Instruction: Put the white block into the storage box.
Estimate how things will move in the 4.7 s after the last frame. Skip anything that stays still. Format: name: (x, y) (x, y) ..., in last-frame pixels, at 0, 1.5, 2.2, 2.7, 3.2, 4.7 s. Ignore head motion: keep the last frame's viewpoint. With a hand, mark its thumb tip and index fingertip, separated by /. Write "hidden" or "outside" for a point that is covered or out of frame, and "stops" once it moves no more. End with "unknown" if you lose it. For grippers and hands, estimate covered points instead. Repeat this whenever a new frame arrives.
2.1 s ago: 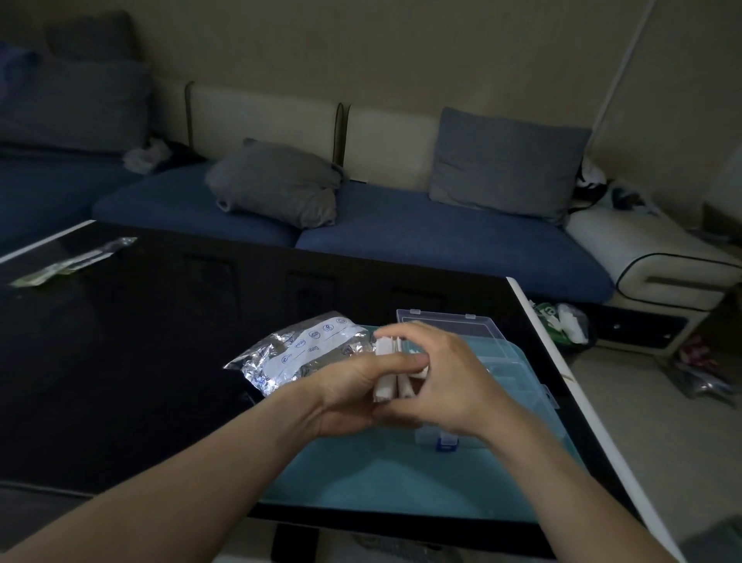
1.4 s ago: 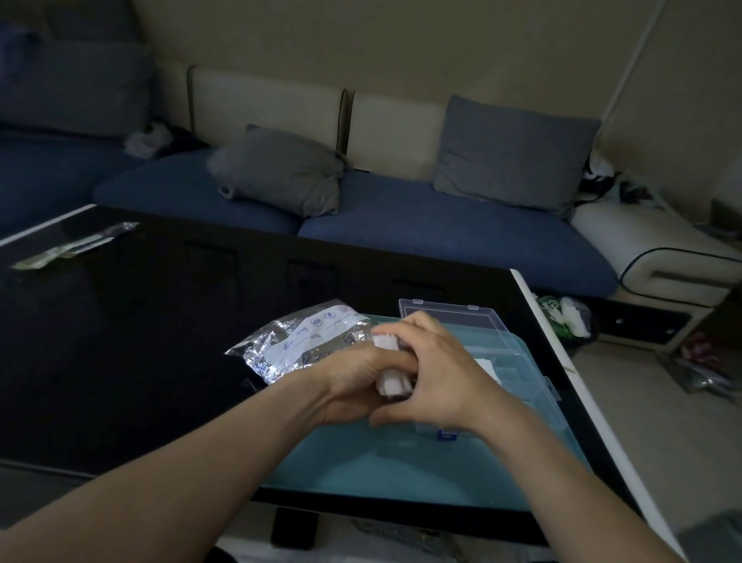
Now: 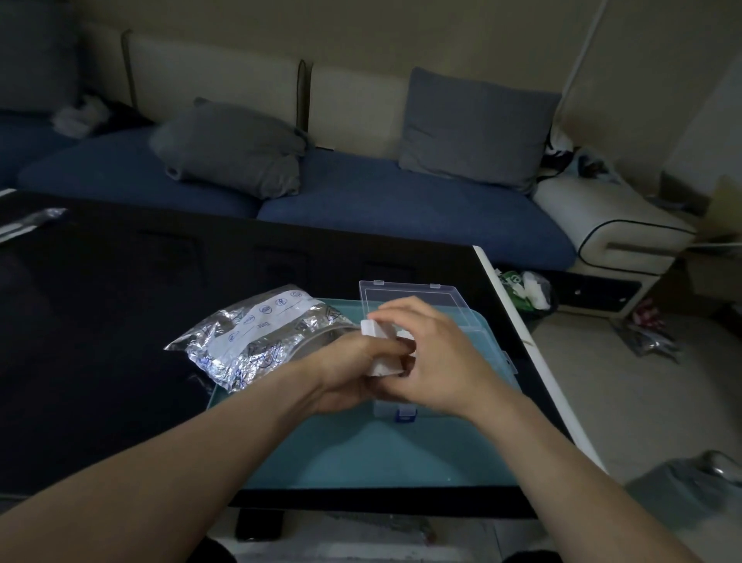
stack of white pads: (381, 347) (446, 337) (436, 345) stops
silver foil bag with white label: (257, 337) (257, 337) (257, 337) (257, 337) (275, 328) (250, 340)
left hand: (417, 354)/(424, 346) (419, 368)/(426, 346) (419, 368)/(419, 356) (384, 321)/(397, 316) (267, 318)/(267, 328) (292, 326)/(285, 325)
right hand: (366, 380)/(366, 315) (441, 331)/(459, 319) (444, 337)/(442, 332) (467, 308)/(456, 304) (304, 358)/(298, 350) (318, 384)/(329, 343)

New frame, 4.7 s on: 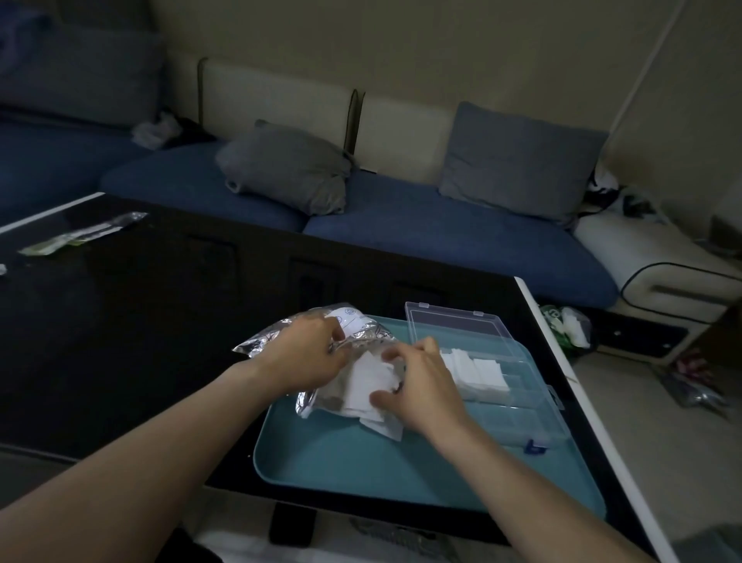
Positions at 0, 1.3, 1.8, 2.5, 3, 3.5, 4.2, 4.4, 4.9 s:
stack of white pads: (373, 383) (420, 324) (407, 317) (405, 321) (402, 320) (396, 325) (401, 336) (396, 339) (403, 373)
silver foil bag with white label: (319, 348) (304, 343) stops
left hand: (353, 339)/(344, 338) (416, 330)/(403, 329) (367, 313)/(366, 324) (388, 311)/(405, 328) (382, 313)/(399, 325) (387, 321)/(400, 322) (405, 329)/(408, 332) (418, 330)/(432, 335) (444, 355)/(458, 354)
right hand: (372, 397)/(382, 359) (412, 324)/(400, 327) (441, 303)/(428, 314) (412, 318)/(412, 329) (402, 326)/(413, 323) (419, 323)/(413, 310) (434, 312)/(425, 308) (414, 330)/(407, 323) (388, 411)/(389, 317)

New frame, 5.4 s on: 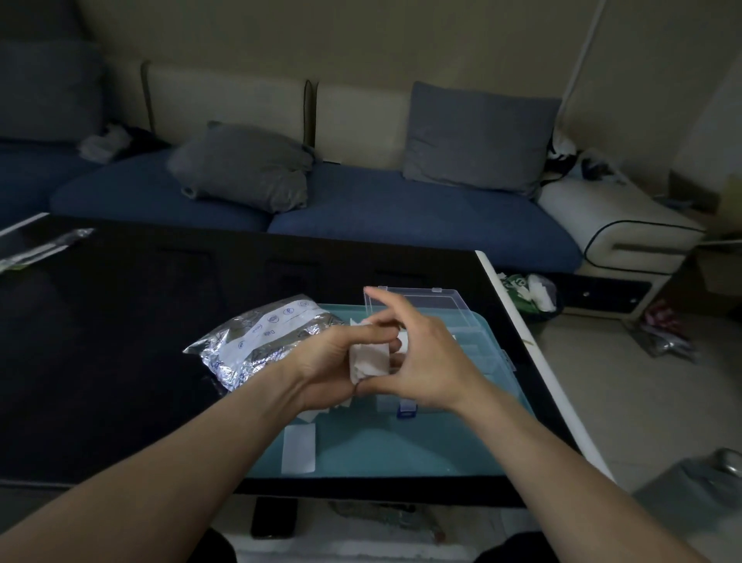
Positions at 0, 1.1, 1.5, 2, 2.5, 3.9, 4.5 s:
stack of white pads: (370, 361) (341, 401) (327, 393) (373, 335) (375, 339) (371, 345) (369, 365)
left hand: (403, 337)/(415, 328) (359, 410)/(376, 410) (356, 397)/(374, 406) (385, 358)/(398, 370) (383, 337)/(394, 359) (402, 325)/(401, 325) (398, 352)/(407, 347)
right hand: (354, 390)/(363, 288) (333, 363)/(333, 359) (310, 350)/(310, 348) (384, 301)/(382, 300) (394, 308)/(391, 308) (364, 377)/(380, 304) (358, 402)/(355, 322)

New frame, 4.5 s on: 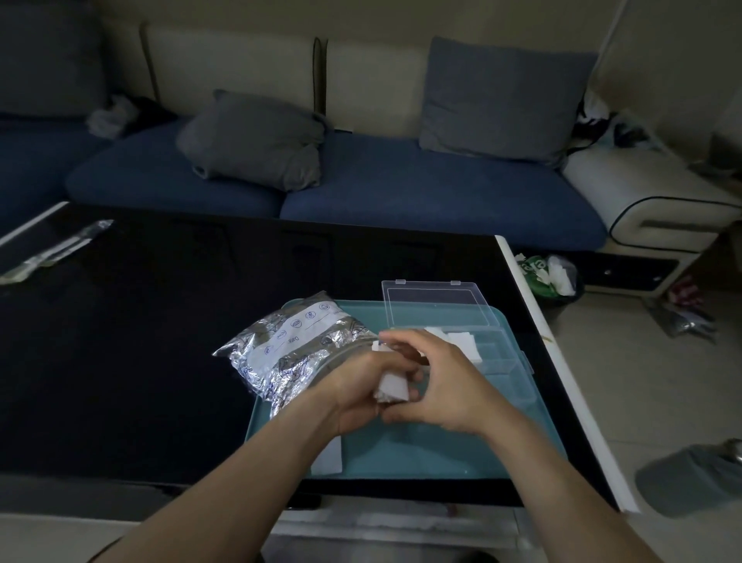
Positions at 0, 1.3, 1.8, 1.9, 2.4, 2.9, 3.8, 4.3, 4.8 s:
stack of white pads: (392, 382) (395, 390) (390, 359) (386, 358) (387, 380) (391, 389) (386, 390) (385, 417) (388, 405)
left hand: (420, 370)/(429, 366) (412, 395)/(424, 403) (407, 356)/(421, 366) (413, 366)/(425, 367) (414, 372)/(429, 370) (423, 389)/(437, 382) (422, 385)/(425, 370) (411, 431)/(428, 397) (409, 433)/(420, 387)
right hand: (382, 418)/(378, 337) (441, 313)/(440, 317) (410, 346)/(405, 315) (397, 379)/(397, 316) (365, 413)/(374, 366) (378, 426)/(369, 352) (374, 430)/(370, 349) (389, 386)/(388, 381) (391, 382)/(385, 372)

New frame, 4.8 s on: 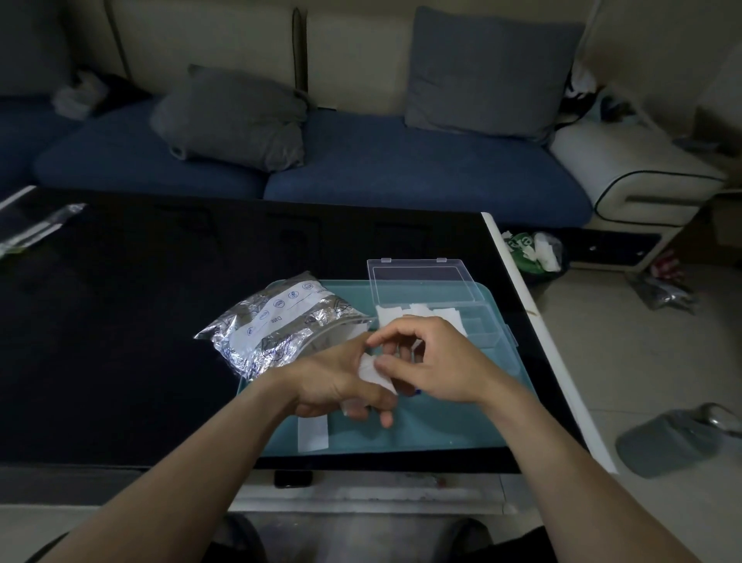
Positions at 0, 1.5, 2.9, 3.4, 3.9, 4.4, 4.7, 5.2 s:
stack of white pads: (371, 378) (388, 326) (437, 321) (440, 323) stops
left hand: (393, 406)/(404, 362) (389, 306)/(377, 283) (415, 335)/(410, 329) (417, 327)/(418, 326) (340, 337)/(325, 303) (307, 330)/(307, 340) (305, 322)/(302, 334) (303, 322)/(305, 331)
right hand: (374, 357)/(368, 348) (376, 343)/(397, 317) (439, 326)/(434, 301) (450, 321)/(438, 310) (350, 375)/(350, 346) (310, 395)/(296, 377) (319, 355)/(330, 349) (322, 368)/(340, 333)

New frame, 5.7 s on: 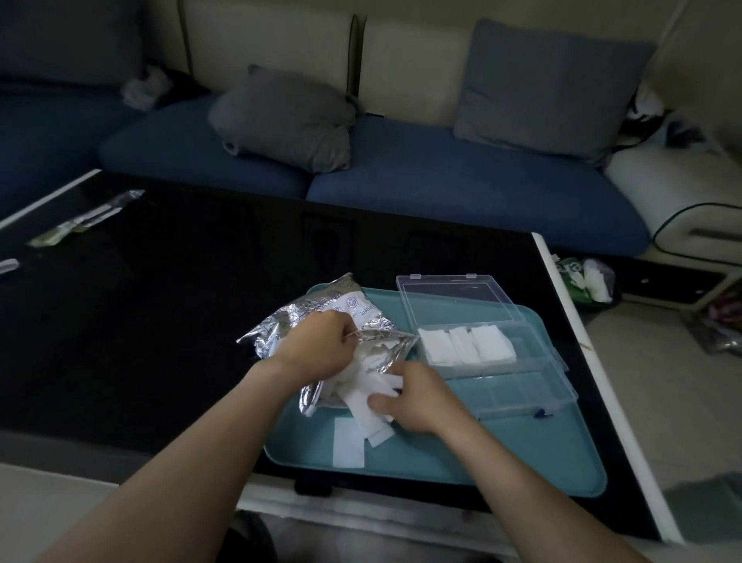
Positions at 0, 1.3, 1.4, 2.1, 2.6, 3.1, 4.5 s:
stack of white pads: (371, 392) (421, 326) (411, 328) (434, 328) (439, 324) (436, 327) (422, 361)
left hand: (350, 331)/(350, 337) (416, 320)/(418, 330) (411, 320)/(411, 332) (421, 312)/(443, 325) (432, 315)/(450, 340) (436, 346)/(446, 343) (453, 342)/(467, 347)
right hand: (371, 398)/(380, 389) (447, 321)/(446, 332) (477, 311)/(472, 319) (440, 319)/(450, 313) (446, 315)/(459, 306) (450, 328)/(459, 315) (422, 386)/(410, 319)

